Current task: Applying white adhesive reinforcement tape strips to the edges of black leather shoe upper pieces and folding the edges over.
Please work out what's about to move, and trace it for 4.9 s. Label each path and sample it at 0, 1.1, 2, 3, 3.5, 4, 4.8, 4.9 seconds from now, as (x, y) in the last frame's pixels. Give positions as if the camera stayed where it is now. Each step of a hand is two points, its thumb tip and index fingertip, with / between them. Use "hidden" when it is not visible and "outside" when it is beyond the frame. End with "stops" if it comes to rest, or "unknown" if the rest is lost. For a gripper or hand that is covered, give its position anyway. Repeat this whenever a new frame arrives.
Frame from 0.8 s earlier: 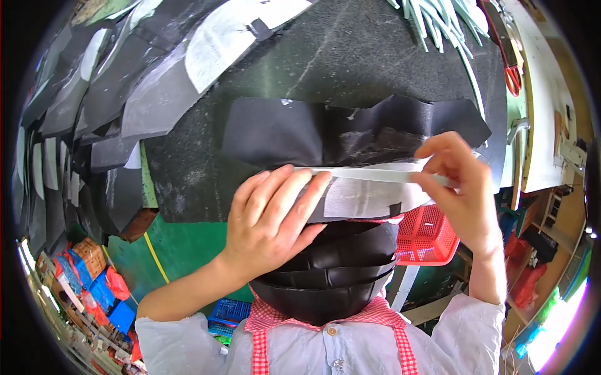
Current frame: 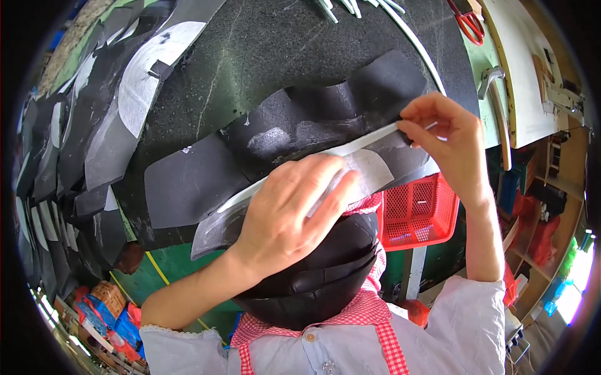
black leather shoe upper: (300, 148) (315, 181) (244, 184) (230, 196) (267, 184) (278, 128) (263, 123) (261, 122)
white reinforcement tape strip: (329, 153) hidden (237, 167) hidden hidden hidden (390, 154) (390, 154)
left hand: (326, 205)/(349, 175) (280, 219)/(294, 171) (210, 177)/(205, 172) (190, 189)/(205, 180) (249, 258)/(231, 197) (372, 185)/(379, 122) (367, 141)/(361, 131) (367, 143)/(362, 132)
right hand: (403, 126)/(406, 114) (372, 212)/(346, 173) (274, 155)/(270, 143) (271, 214)/(245, 192) (354, 188)/(320, 168) (456, 153)/(416, 122) (412, 161)/(422, 156) (412, 160)/(420, 155)

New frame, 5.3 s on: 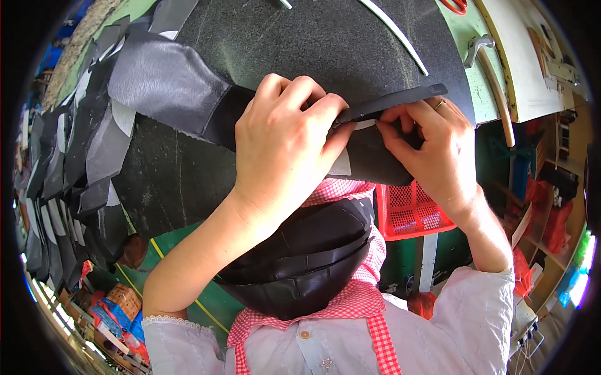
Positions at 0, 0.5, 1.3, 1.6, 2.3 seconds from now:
black leather shoe upper: (233, 114) (258, 118) (267, 125) (273, 124) (306, 266)
left hand: (338, 123)/(331, 109) (321, 163)/(341, 131) (229, 161)/(251, 135) (237, 175)/(260, 150) (268, 302)/(304, 286)
right hand: (388, 132)/(393, 118) (418, 147)/(384, 130) (319, 174)/(285, 145) (293, 165)/(285, 149) outside

